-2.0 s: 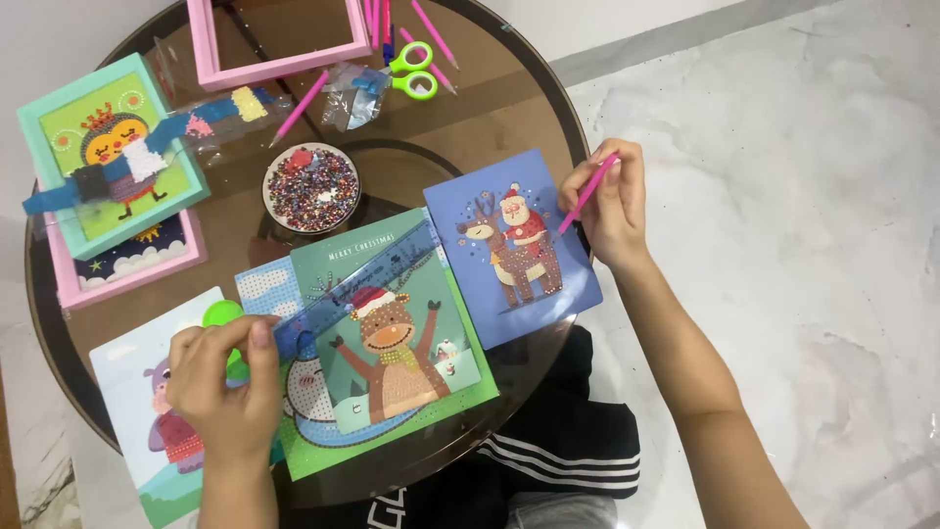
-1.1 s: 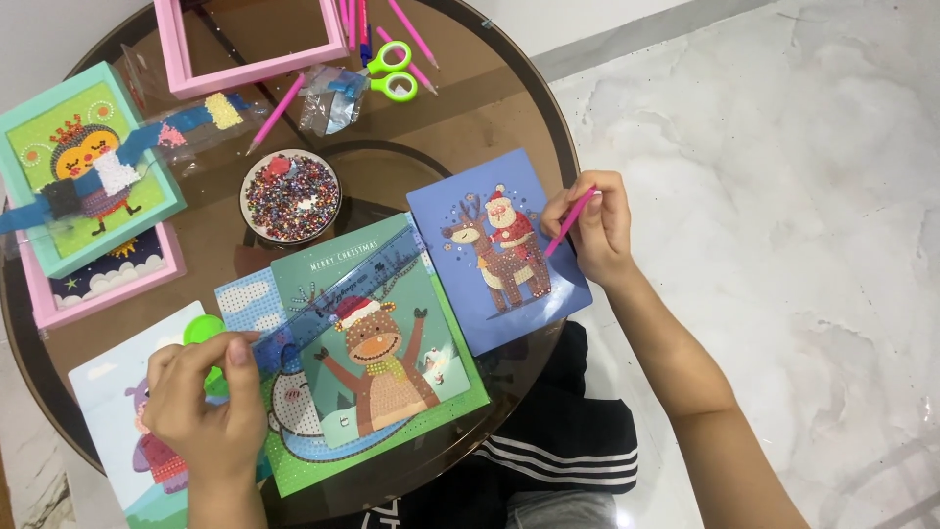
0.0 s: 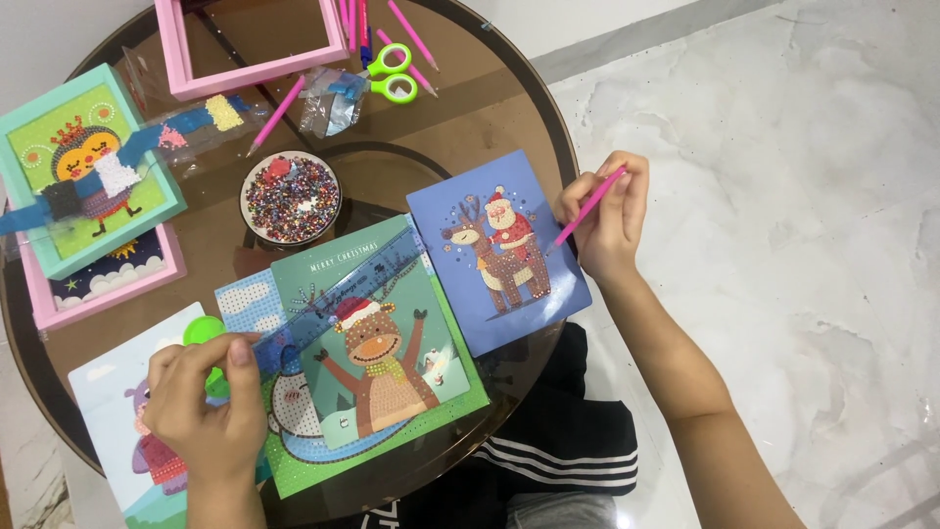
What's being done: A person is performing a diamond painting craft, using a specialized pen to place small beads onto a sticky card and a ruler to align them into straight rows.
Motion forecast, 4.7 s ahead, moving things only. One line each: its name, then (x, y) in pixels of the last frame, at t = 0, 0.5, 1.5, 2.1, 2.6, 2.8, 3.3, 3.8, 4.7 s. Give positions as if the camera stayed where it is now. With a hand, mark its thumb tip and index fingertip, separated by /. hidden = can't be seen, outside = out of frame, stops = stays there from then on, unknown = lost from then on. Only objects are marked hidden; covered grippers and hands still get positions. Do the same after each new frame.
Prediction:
left hand: (238, 340)/(247, 345) (237, 340)/(246, 345) (240, 342)/(247, 344) (238, 343)/(248, 345) (239, 343)/(246, 345) (240, 342)/(248, 344) (243, 342)/(249, 344) (239, 339)/(248, 341) (355, 351)/(358, 322)
right hand: (622, 177)/(600, 179) (619, 175)/(597, 176) (615, 174)/(596, 175) (621, 171)/(602, 169) (618, 171)/(599, 172) (616, 172)/(598, 171) (613, 174)/(595, 175) (606, 188)/(585, 183) (526, 357)/(535, 357)

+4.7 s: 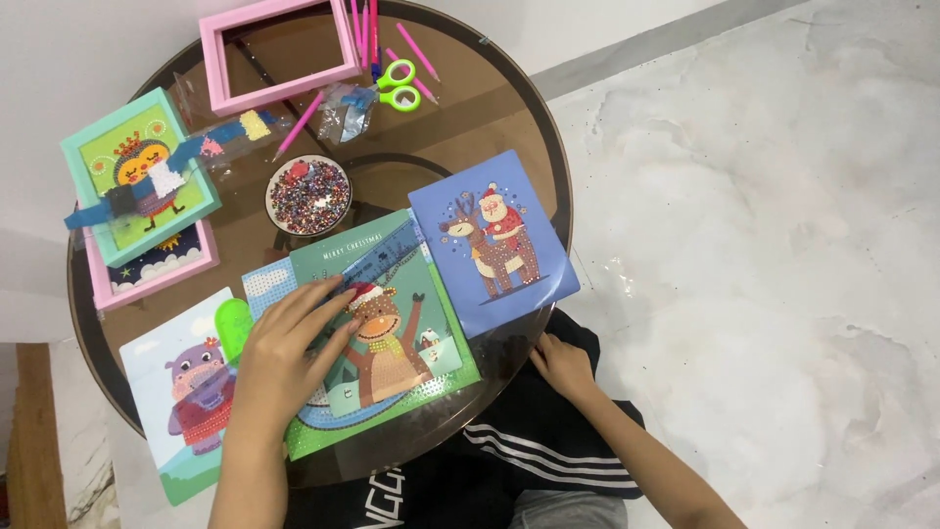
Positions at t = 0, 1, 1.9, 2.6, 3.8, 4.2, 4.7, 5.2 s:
pink diamond painting pen: hidden hidden (590, 438) (589, 424) (618, 410) (423, 333) (403, 328) (405, 324)
transparent blue ruler: (311, 312) (311, 312) (311, 312) (311, 312) (311, 312) (311, 312) (317, 321) (326, 327)
left hand: (354, 321)/(355, 294) (327, 323)/(336, 312) (313, 356)/(317, 350) (239, 424)/(242, 415) (258, 417)/(257, 394) (261, 409)/(252, 374) (289, 414)/(264, 363) (296, 419)/(273, 369)
right hand: (530, 350)/(540, 350) (539, 346)/(549, 352) (563, 435)/(583, 444) (575, 410)/(578, 426) (642, 431)/(637, 377) (426, 365)/(407, 327) (394, 358)/(381, 319) (398, 352)/(379, 316)

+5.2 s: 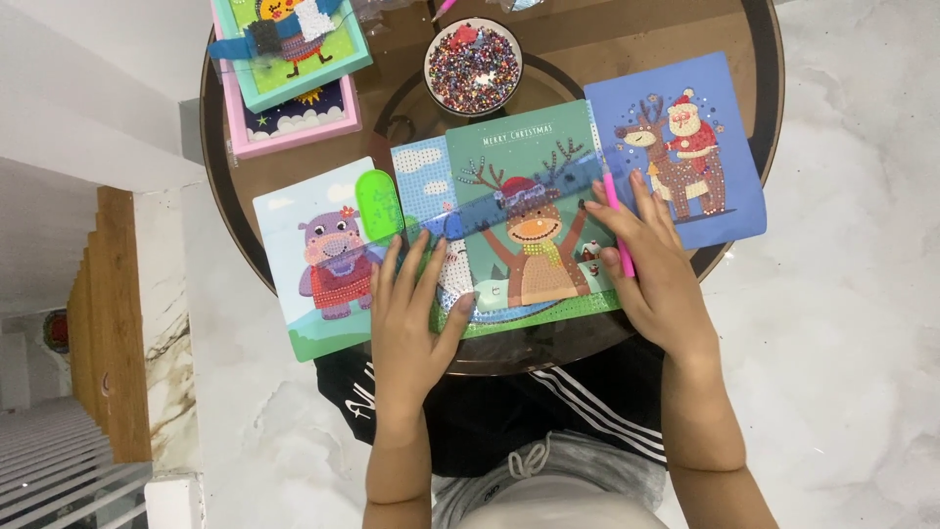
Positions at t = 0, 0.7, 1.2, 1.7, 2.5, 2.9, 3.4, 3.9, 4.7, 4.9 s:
pink diamond painting pen: (617, 220) (612, 222) (614, 227) (616, 227) (638, 232) (639, 228) (640, 223) (785, 305) (680, 302) (668, 282)
transparent blue ruler: (473, 216) (478, 228) (480, 231) (479, 231) (476, 246) (481, 246) (486, 240) (474, 246) stops
left hand: (473, 298)/(446, 243) (483, 307)/(467, 249) (479, 306)/(462, 253) (473, 304)/(458, 253) (411, 451)/(402, 429) unknown
right hand: (601, 249)/(584, 206) (595, 246)/(579, 207) (594, 248)/(582, 212) (593, 248)/(584, 212) (583, 283)/(610, 212) (584, 281)/(612, 212) (586, 272)/(611, 207) (756, 315)/(780, 283) (667, 321)/(653, 283) (655, 312)/(629, 262)

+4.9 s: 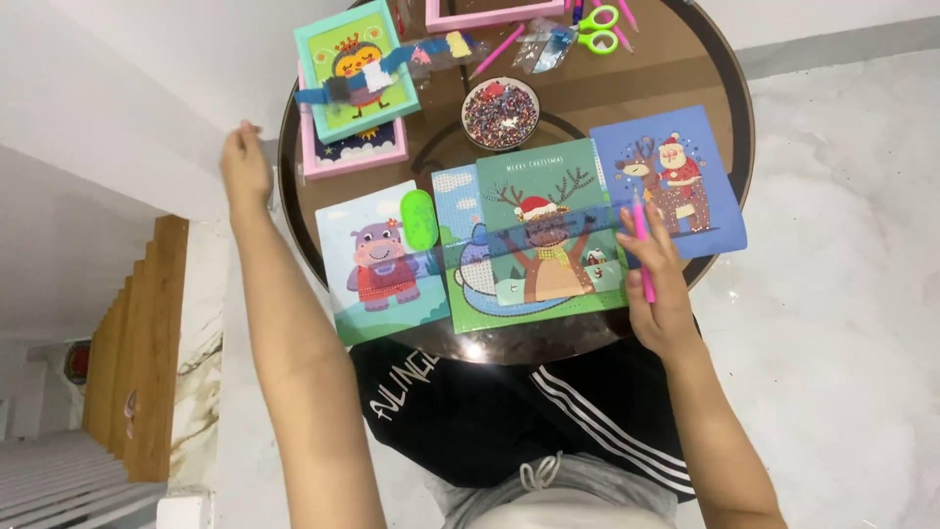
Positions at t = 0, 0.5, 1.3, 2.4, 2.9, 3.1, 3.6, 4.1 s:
pink diamond painting pen: (642, 247) (646, 247) (530, 21) (510, 77) (517, 62) (516, 59) (499, 51) (503, 61)
left hand: (246, 124)/(257, 134) (270, 117)/(291, 141) stops
right hand: (633, 271)/(612, 234) (636, 267)/(620, 233) (513, 26)/(514, 35) (503, 84)/(503, 87) (506, 62)/(510, 75) (505, 61)/(510, 73) (490, 81)/(499, 77) (496, 69)/(495, 73)

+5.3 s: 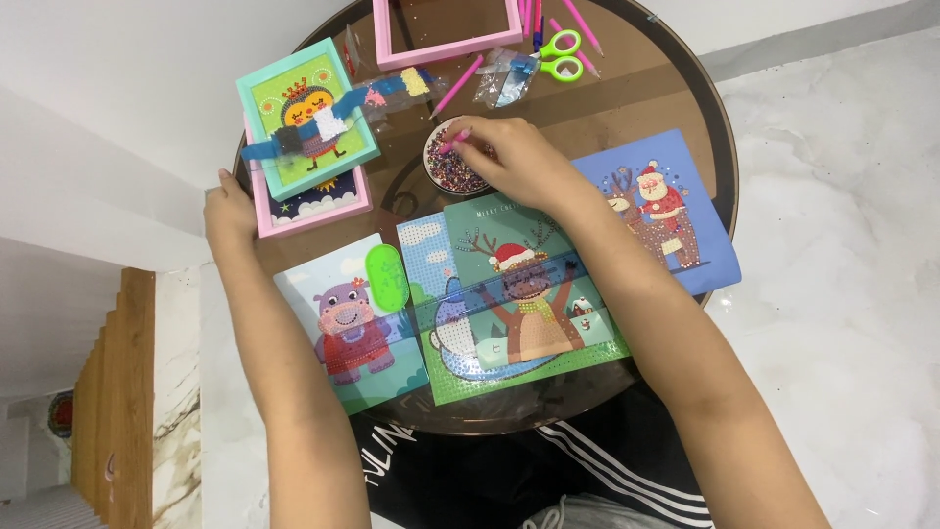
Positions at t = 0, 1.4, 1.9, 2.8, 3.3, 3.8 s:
pink diamond painting pen: (454, 141) (471, 117) (476, 115) (474, 129) (476, 119) (475, 115)
right hand: (458, 147)/(447, 141) (468, 126)/(472, 142) (473, 122)/(476, 136) (473, 124)/(471, 137) (475, 117)/(471, 126) (476, 113)/(471, 120)

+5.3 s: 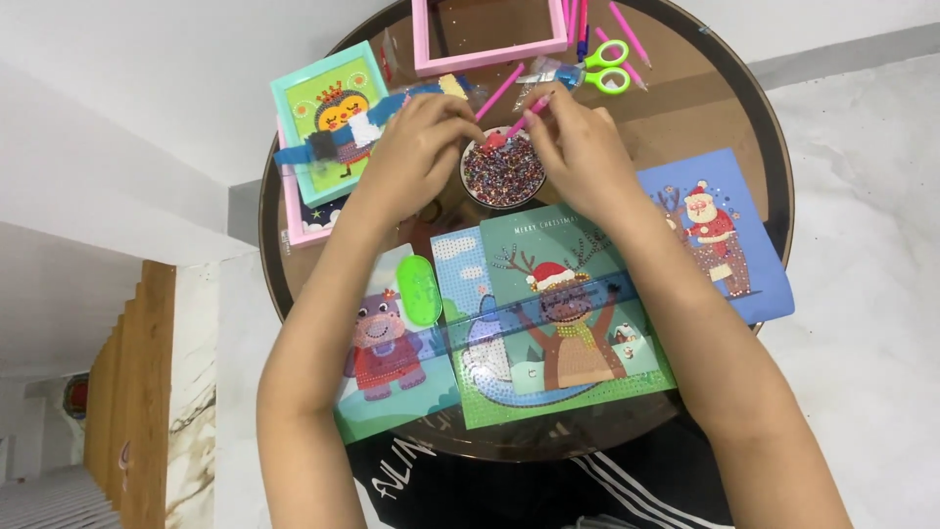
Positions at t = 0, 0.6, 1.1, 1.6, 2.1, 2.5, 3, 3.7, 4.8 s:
pink diamond painting pen: (526, 118) (514, 137) (525, 131) (530, 125) (515, 143) (531, 121) (528, 125) (514, 149) (518, 121)
left hand: (456, 139)/(477, 142) (466, 170)/(494, 161) (474, 171)/(495, 167) (471, 174)/(502, 156) (476, 173)/(493, 160) (493, 174)/(496, 158) (494, 172)/(483, 163) (489, 166)/(477, 154) (488, 159)/(492, 146)
right hand: (527, 117)/(526, 115) (515, 137)/(508, 138) (524, 131)/(521, 137) (525, 130)/(524, 139) (516, 141)/(511, 142) (540, 112)/(532, 116) (540, 110)/(534, 114) (513, 152)/(519, 149) (515, 135)/(520, 134)

